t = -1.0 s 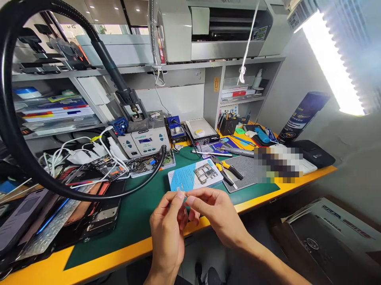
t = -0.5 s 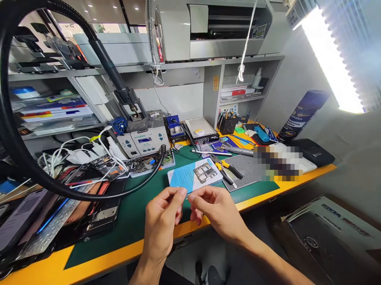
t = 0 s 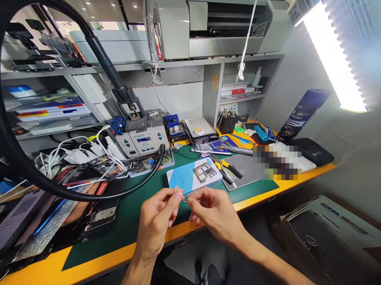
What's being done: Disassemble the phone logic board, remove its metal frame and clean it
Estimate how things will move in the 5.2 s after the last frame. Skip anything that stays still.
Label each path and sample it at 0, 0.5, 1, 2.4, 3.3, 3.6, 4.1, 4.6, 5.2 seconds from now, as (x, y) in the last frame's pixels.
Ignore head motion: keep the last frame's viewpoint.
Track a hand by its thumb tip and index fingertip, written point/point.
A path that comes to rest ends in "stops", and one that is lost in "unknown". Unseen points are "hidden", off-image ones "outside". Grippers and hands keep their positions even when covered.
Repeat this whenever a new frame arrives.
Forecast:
tiny thin metal frame strip: (185, 196) (182, 198) (182, 197) (183, 196) (178, 198) (166, 194) (170, 197) (173, 191) hidden
left hand: (180, 193)/(183, 194) (177, 193)/(179, 198) (181, 193)/(179, 211) (176, 197)/(178, 198) (177, 199)/(175, 210) (163, 191)/(165, 202) (169, 197)/(165, 209) (176, 194)/(175, 197) (151, 166)/(148, 160)
right hand: (186, 202)/(187, 207) (188, 203)/(182, 205) (192, 203)/(184, 200) (187, 197)/(187, 208) (180, 198)/(182, 209) (168, 189)/(174, 203) (173, 191)/(178, 201) (182, 184)/(186, 197) (194, 176)/(196, 188)

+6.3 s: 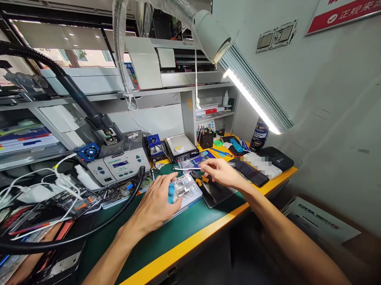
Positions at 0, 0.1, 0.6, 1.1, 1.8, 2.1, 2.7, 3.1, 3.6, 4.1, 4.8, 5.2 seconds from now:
phone logic board: (183, 186) (183, 178) (172, 158) (173, 160) (150, 157) (153, 155) (139, 160) (140, 163) (141, 163) (139, 163) stops
white and grey toothbrush: (190, 169) (190, 169) (190, 169) (190, 169) (190, 169) (191, 169) (175, 158) (167, 167) (165, 170) (168, 165) (175, 161) (176, 159)
left hand: (180, 196)/(178, 175) (178, 191)/(177, 168) (153, 153)/(172, 154) (166, 154)/(175, 149) (144, 155)/(151, 148) (145, 152)/(154, 145) (127, 156)/(139, 148) (128, 159)/(139, 153) (130, 159)/(142, 152) (127, 159)/(140, 152) (124, 159)/(137, 153) (124, 158)/(137, 153)
right hand: (199, 168)/(198, 172) (193, 165)/(192, 171) (179, 152)/(181, 159) (177, 154)/(179, 158) (189, 158)/(191, 156) (194, 172)/(194, 167) (180, 154)/(183, 164) (172, 170)/(170, 172) (172, 171)/(169, 174) (175, 165)/(175, 169) (178, 161)/(179, 167) (180, 160)/(179, 164)

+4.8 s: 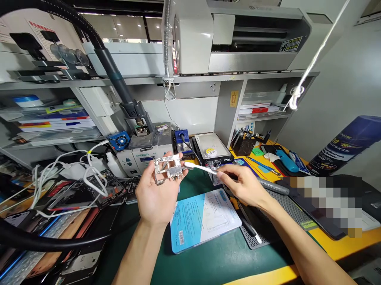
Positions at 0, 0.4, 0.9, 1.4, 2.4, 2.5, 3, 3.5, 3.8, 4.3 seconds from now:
phone logic board: (168, 169) (169, 169) (168, 173) (170, 176) (182, 181) (183, 185) (197, 196) (191, 188) (181, 186) (180, 188)
white and grey toothbrush: (212, 172) (214, 169) (218, 175) (218, 176) (218, 162) (222, 160) (220, 175) (217, 173) (210, 176) (208, 184)
left hand: (155, 161)/(170, 155) (156, 160)/(170, 155) (151, 161)/(173, 155) (150, 165)/(172, 164) (175, 162)/(196, 164) (177, 163)/(201, 168) (193, 168)/(215, 186) (176, 165)/(200, 167) (164, 163)/(188, 166) (162, 162)/(183, 163)
right hand: (217, 174)/(215, 181) (220, 173)/(216, 176) (227, 177)/(222, 177) (228, 179)/(222, 177) (224, 169)/(221, 174) (225, 167)/(221, 173) (209, 188)/(222, 202) (210, 182)/(216, 197) (216, 184)/(208, 198) (213, 187)/(214, 204)

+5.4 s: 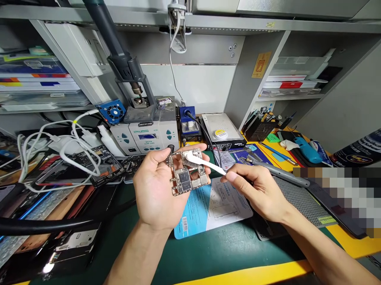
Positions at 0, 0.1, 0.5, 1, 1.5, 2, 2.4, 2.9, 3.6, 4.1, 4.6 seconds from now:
white and grey toothbrush: (220, 170) (221, 169) (226, 164) (225, 165) (223, 165) stops
left hand: (168, 149)/(199, 145) (170, 148)/(200, 146) (173, 148)/(199, 148) (173, 148)/(199, 148) (174, 149)/(200, 149) (174, 148)/(204, 147) stops
right hand: (225, 173)/(224, 187) (226, 171)/(224, 186) (229, 167)/(225, 182) (228, 167)/(224, 181) (228, 168)/(225, 182) stops

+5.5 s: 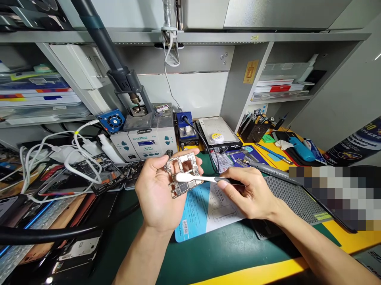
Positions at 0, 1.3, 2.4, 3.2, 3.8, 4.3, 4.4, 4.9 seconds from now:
phone logic board: (185, 174) (184, 177) (181, 171) (190, 172) (192, 172) (194, 176) (194, 176) (195, 172)
white and grey toothbrush: (213, 179) (217, 176) (262, 185) stops
yellow and black cutting pliers: (245, 192) (245, 192) (249, 194) (260, 173) hidden hidden hidden (164, 125)
left hand: (167, 154)/(194, 151) (164, 156)/(197, 151) (168, 155)/(187, 148) (180, 150)/(189, 148) (184, 152)/(191, 150) (187, 153)/(195, 151) stops
right hand: (220, 184)/(225, 192) (224, 182)/(223, 185) (254, 186)/(254, 177) (263, 172)/(265, 173) unknown

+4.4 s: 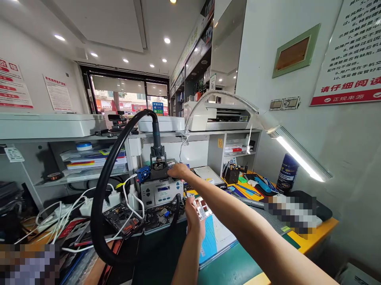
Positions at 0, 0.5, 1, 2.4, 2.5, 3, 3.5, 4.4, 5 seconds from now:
phone logic board: (201, 208) (202, 206) (202, 208) (204, 208) (205, 208) (204, 207) (205, 207) (203, 161) (207, 159)
silver metal tweezers: (252, 224) (252, 224) (252, 224) (260, 220) (266, 220) (243, 204) (241, 185) (237, 144) (232, 147)
left hand: (195, 191)/(199, 190) (196, 192)/(199, 191) (194, 192)/(201, 192) (196, 192)/(206, 193) (195, 196)/(208, 193) (198, 192)/(203, 192) (199, 190)/(206, 192) (195, 150)/(203, 149) (198, 147)/(207, 149)

